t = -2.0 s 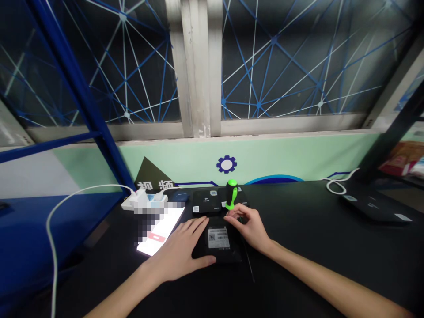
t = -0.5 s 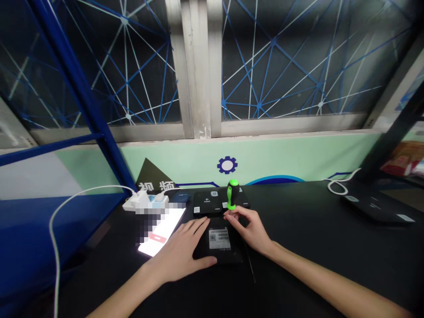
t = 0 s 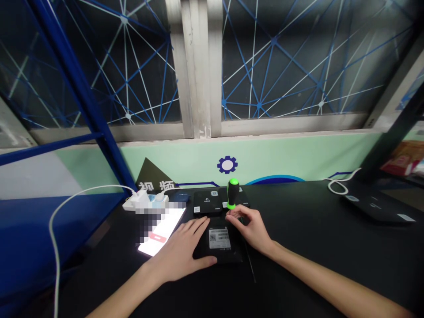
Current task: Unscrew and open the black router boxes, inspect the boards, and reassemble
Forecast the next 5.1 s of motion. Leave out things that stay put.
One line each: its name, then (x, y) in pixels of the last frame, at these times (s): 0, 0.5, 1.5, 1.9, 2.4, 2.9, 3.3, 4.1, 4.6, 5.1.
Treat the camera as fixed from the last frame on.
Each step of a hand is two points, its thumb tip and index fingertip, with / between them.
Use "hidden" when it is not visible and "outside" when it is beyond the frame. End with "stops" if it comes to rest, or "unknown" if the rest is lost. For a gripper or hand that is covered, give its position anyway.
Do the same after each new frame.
green and black screwdriver: (233, 200) (232, 202) (234, 199) (233, 200) (231, 199) (235, 198) (241, 195) (262, 218) (261, 229) (258, 229)
right hand: (228, 216)/(229, 218) (226, 218)/(229, 218) (229, 215)/(228, 217) (226, 217)/(226, 217) (228, 216)/(227, 218) (229, 215)/(228, 217) (233, 212)/(229, 213) (238, 209)/(234, 218) (237, 217)/(234, 226) (232, 220)/(233, 229)

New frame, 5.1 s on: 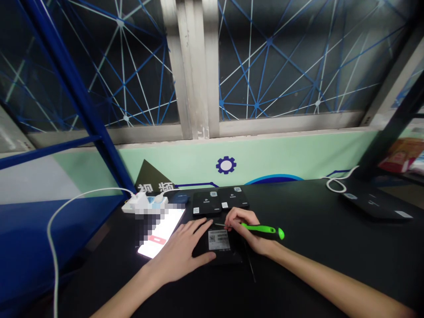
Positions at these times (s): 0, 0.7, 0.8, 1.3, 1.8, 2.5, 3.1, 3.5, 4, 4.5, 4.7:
green and black screwdriver: (256, 230) (257, 229) (257, 229) (260, 224) (264, 219) (265, 217) (267, 216) (242, 201) (228, 203) (231, 206) (232, 208)
black router box with barcode label: (219, 244) (219, 244) (219, 244) (217, 257) (217, 256) (216, 253) stops
left hand: (214, 255)/(214, 222) (214, 256)/(211, 220) (214, 256)/(211, 221) (210, 240)/(210, 229) (203, 243)/(209, 230) (205, 240)/(206, 226) stops
right hand: (231, 221)/(232, 230) (232, 219)/(234, 230) (232, 218)/(235, 231) (236, 212)/(237, 227) (246, 208)/(247, 230) (243, 206)/(247, 228) (243, 208)/(250, 231) (223, 203)/(233, 221) (212, 205)/(226, 219) (219, 225)/(229, 222) (224, 229)/(231, 225)

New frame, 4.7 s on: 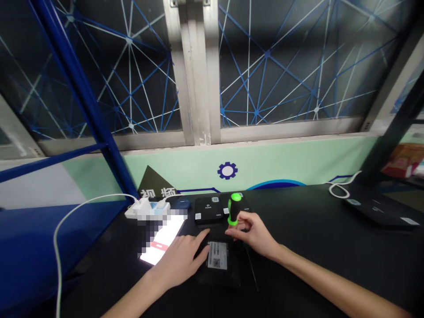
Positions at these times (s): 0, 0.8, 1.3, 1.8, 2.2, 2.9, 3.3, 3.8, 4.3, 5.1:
right hand: (226, 235)/(233, 231) (226, 230)/(231, 230) (229, 225)/(229, 231) (228, 228)/(234, 229) (230, 225)/(230, 231) (229, 228)/(233, 230) stops

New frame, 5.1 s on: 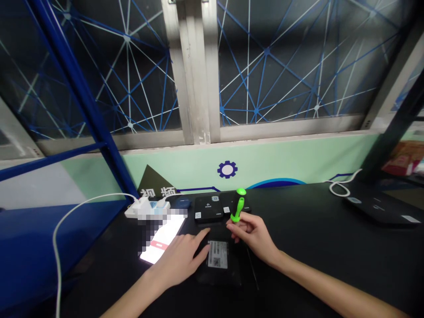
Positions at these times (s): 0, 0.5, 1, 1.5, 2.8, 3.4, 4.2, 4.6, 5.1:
green and black screwdriver: (237, 210) (234, 208) (238, 206) (261, 209) (260, 215) (263, 211) (262, 215) stops
left hand: (208, 245)/(209, 228) (208, 245)/(209, 230) (208, 245)/(209, 229) (210, 248)/(216, 232) (213, 252)/(217, 229) (208, 248)/(213, 240) (210, 247)/(213, 232) stops
right hand: (228, 226)/(229, 228) (231, 223)/(226, 225) (234, 219)/(228, 222) (242, 210)/(240, 215) (243, 210)/(237, 222) (248, 208)/(248, 226) (245, 215)/(248, 237) (244, 216)/(246, 239) (246, 216)/(250, 236)

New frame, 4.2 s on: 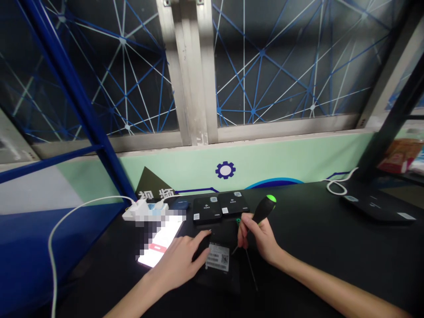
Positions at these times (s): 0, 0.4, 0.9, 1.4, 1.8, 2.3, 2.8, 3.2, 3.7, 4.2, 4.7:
green and black screwdriver: (259, 216) (260, 217) (260, 217) (259, 217) (257, 215) (232, 212) (233, 216) (234, 216) (234, 219) (231, 218) (234, 215)
right hand: (242, 216)/(246, 238) (242, 217)/(244, 240) (243, 217)/(248, 237) (240, 217)/(244, 239) (238, 216)/(242, 238) (224, 236)/(228, 229) (225, 238)/(230, 237) (227, 238)/(228, 240) (228, 244)/(232, 233) (227, 239)/(231, 238) (227, 236)/(232, 233)

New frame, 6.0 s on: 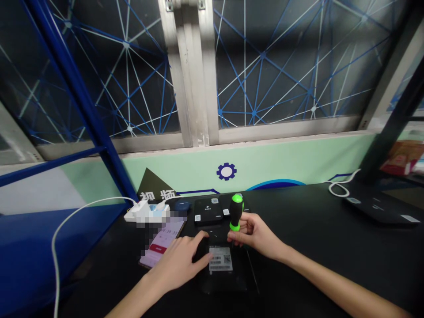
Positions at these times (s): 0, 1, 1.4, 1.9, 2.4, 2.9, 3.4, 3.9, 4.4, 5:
green and black screwdriver: (235, 217) (234, 214) (234, 215) (232, 221) (233, 216) (233, 215) (234, 210) (258, 211) (260, 224) (260, 224)
left hand: (211, 255)/(208, 239) (210, 254)/(208, 240) (210, 254)/(209, 239) (210, 254)/(208, 239) (211, 254)/(208, 239) (211, 254)/(208, 239) (210, 254)/(209, 239) (211, 254)/(210, 237) (210, 253)/(215, 236) (214, 258)/(218, 239)
right hand: (228, 239)/(231, 233) (229, 234)/(228, 236) (229, 236)/(233, 234) (230, 244)/(234, 235) (230, 241)/(234, 236) (230, 239)/(234, 234) (232, 227)/(229, 230) (239, 213)/(237, 218) (237, 215)/(235, 227) (237, 217)/(234, 232)

